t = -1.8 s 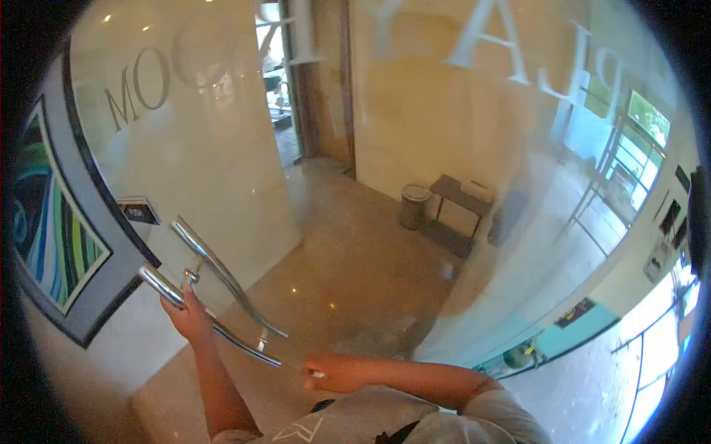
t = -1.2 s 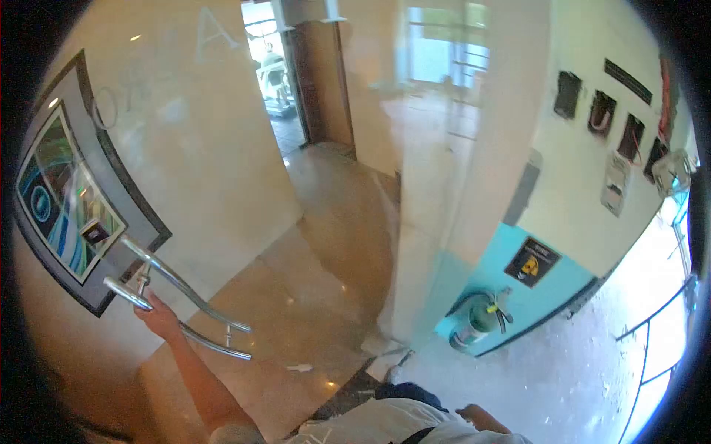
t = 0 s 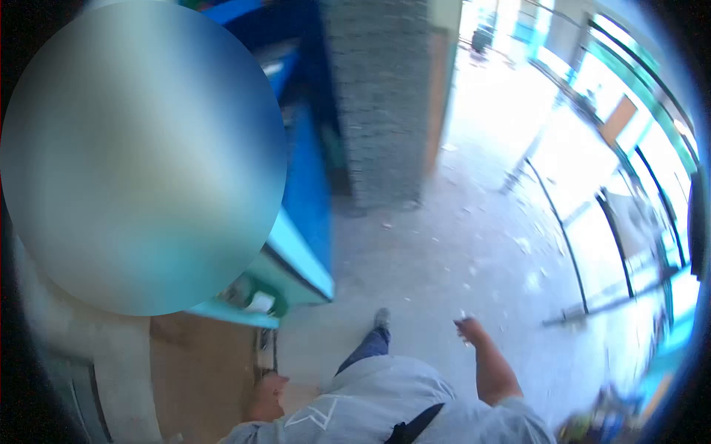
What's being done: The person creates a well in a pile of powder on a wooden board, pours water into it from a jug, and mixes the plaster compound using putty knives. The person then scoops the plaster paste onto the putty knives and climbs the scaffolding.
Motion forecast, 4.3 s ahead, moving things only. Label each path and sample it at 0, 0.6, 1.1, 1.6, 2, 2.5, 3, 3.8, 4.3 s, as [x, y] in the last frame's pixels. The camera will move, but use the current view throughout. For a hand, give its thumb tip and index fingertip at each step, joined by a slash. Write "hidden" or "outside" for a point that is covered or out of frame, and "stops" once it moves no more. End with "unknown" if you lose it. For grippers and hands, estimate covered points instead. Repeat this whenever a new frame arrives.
left hand: [288, 377]/[285, 384] [444, 188]/[437, 186] [425, 175]/[414, 179] [488, 102]/[484, 103] [494, 103]/[488, 100] [552, 110]/[548, 109] [593, 153]/[592, 156] [651, 235]/[651, 240] [638, 187]/[637, 190]
right hand: [455, 323]/[457, 329] [485, 305]/[484, 314] [531, 214]/[531, 222] [524, 153]/[525, 162] [531, 147]/[529, 153] [532, 136]/[528, 140] [567, 167]/[565, 167] [608, 184]/[604, 185] [605, 181]/[600, 181]

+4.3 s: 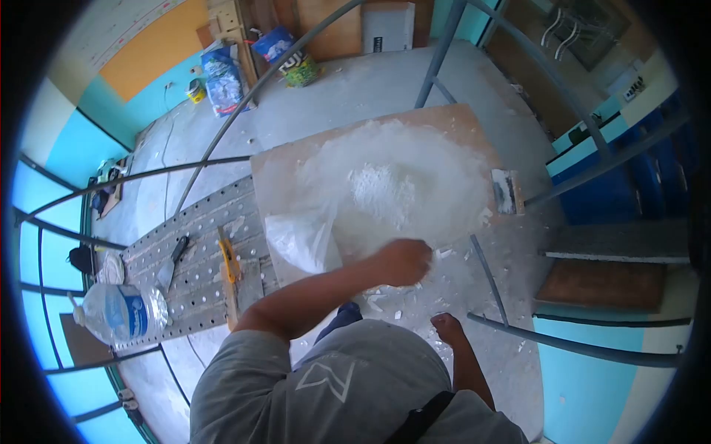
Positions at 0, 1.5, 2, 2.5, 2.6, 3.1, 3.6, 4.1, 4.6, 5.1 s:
plastic bag of white powder: [304, 239] [328, 239] [372, 213] [388, 199] [387, 203] [386, 214] [373, 208] [337, 222] [327, 226] [276, 225]
left hand: [421, 267]/[423, 259] [312, 254]/[309, 225] [363, 228]/[357, 197] [379, 198]/[370, 187] [378, 201]/[367, 189] [376, 211]/[368, 192] [361, 199]/[354, 180] [314, 217]/[323, 204] [305, 209]/[308, 205] [260, 192]/[258, 182]
right hand: [431, 321]/[435, 320] [338, 264]/[354, 230] [386, 224]/[380, 210] [407, 198]/[390, 197] [407, 200]/[389, 199] [404, 219]/[389, 204] [388, 220]/[380, 198] [346, 238]/[347, 210] [350, 219]/[348, 210] [293, 247]/[290, 237]

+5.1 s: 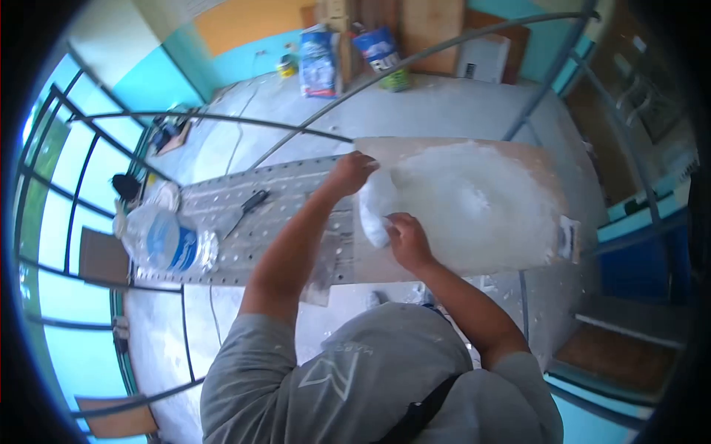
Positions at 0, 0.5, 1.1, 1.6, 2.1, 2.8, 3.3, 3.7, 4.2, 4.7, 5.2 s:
plastic bag of white powder: [377, 205] [395, 191] stops
wide wooden-handled putty knife: [569, 239] [569, 239] [588, 235] [509, 190] [494, 197] [482, 173] [491, 197] [505, 199] [496, 200] [465, 182] [477, 185]
left hand: [369, 171]/[368, 161] [319, 229]/[310, 217] [548, 255]/[559, 241] [512, 198]/[514, 186] [492, 196]/[493, 192] [481, 171]/[481, 167] [492, 210]/[487, 204] [508, 198]/[505, 198] [504, 186]/[503, 185] [476, 169]/[468, 166] [475, 185]/[478, 186]
right hand: [390, 230]/[390, 220] [545, 246]/[550, 243] [592, 247]/[596, 238] [618, 176]/[625, 166] [638, 134]/[639, 144] stops

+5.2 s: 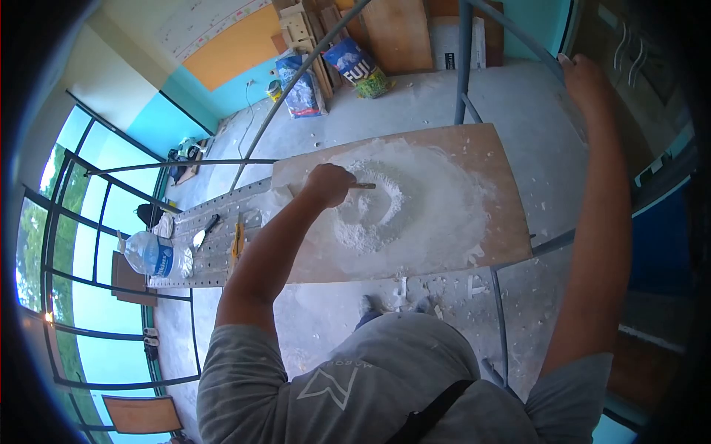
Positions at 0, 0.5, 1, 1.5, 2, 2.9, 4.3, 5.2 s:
plastic bag of white powder: [274, 202] [274, 202] [274, 202] [274, 202] [274, 202] [274, 202] [274, 202] [262, 210]
wide wooden-handled putty knife: [360, 186] [365, 201] [389, 204] [353, 179] [365, 182] [372, 213] [346, 232] [307, 264]
left hand: [337, 189]/[348, 188] [340, 204]/[346, 202] [378, 186]/[382, 188] [343, 167]/[343, 163] [341, 178]/[353, 175] [351, 225]/[352, 221] [323, 220]/[338, 219] [277, 223]/[249, 206]
right hand: [561, 54]/[574, 69] [561, 54]/[573, 69] [562, 55]/[574, 70] [560, 57]/[573, 70] [562, 56]/[572, 68] [563, 53]/[574, 70] [566, 57]/[578, 67] [600, 73]/[601, 61]

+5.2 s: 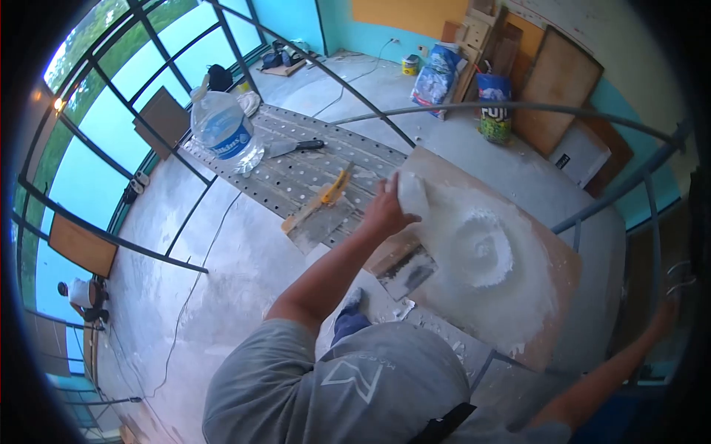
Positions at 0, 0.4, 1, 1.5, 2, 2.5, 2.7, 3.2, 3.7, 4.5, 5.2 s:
plastic bag of white powder: [413, 196] [393, 197] [393, 181] stops
clear water jug with blue label: [224, 130] [224, 130] [224, 130] [224, 129] [228, 133] [327, 160] [351, 170] [408, 180] [397, 197] [376, 242] [377, 243]
left hand: [413, 217]/[394, 177] [400, 179]/[396, 178] [208, 93]/[198, 86] [189, 96]/[193, 98] [194, 64]/[202, 71] [289, 68]/[291, 85] [342, 60]/[354, 73] [361, 169]/[387, 187] [374, 184]/[403, 199] [344, 205]/[370, 212] [326, 206]/[352, 212]
right hand: [666, 299]/[672, 292] [554, 280]/[554, 281] [440, 249]/[446, 250] [374, 229]/[381, 229] [255, 114]/[276, 92] [288, 83]/[332, 52] [336, 69]/[375, 83] [376, 2]/[403, 45] [438, 113]/[472, 136] [450, 248]/[493, 225] [457, 258]/[490, 242]

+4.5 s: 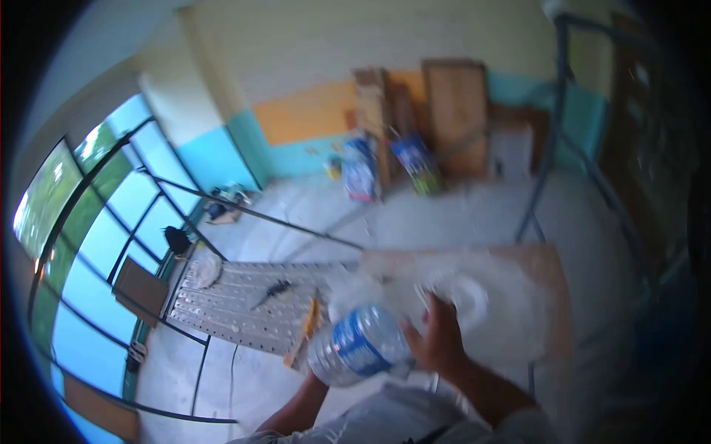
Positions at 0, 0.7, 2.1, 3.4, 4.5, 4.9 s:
clear water jug with blue label: [361, 344] [365, 344] [357, 348] [350, 351] [397, 321] [547, 260]
left hand: [322, 328]/[346, 324] [308, 334]/[331, 330] [295, 336]/[324, 334] [286, 339]/[316, 337] [328, 329]/[360, 319] [402, 307]/[410, 308]
right hand: [405, 326]/[427, 292] [421, 327]/[441, 300] [416, 331]/[432, 310] [410, 337]/[427, 314] [477, 253]/[481, 250] [597, 180]/[596, 180]

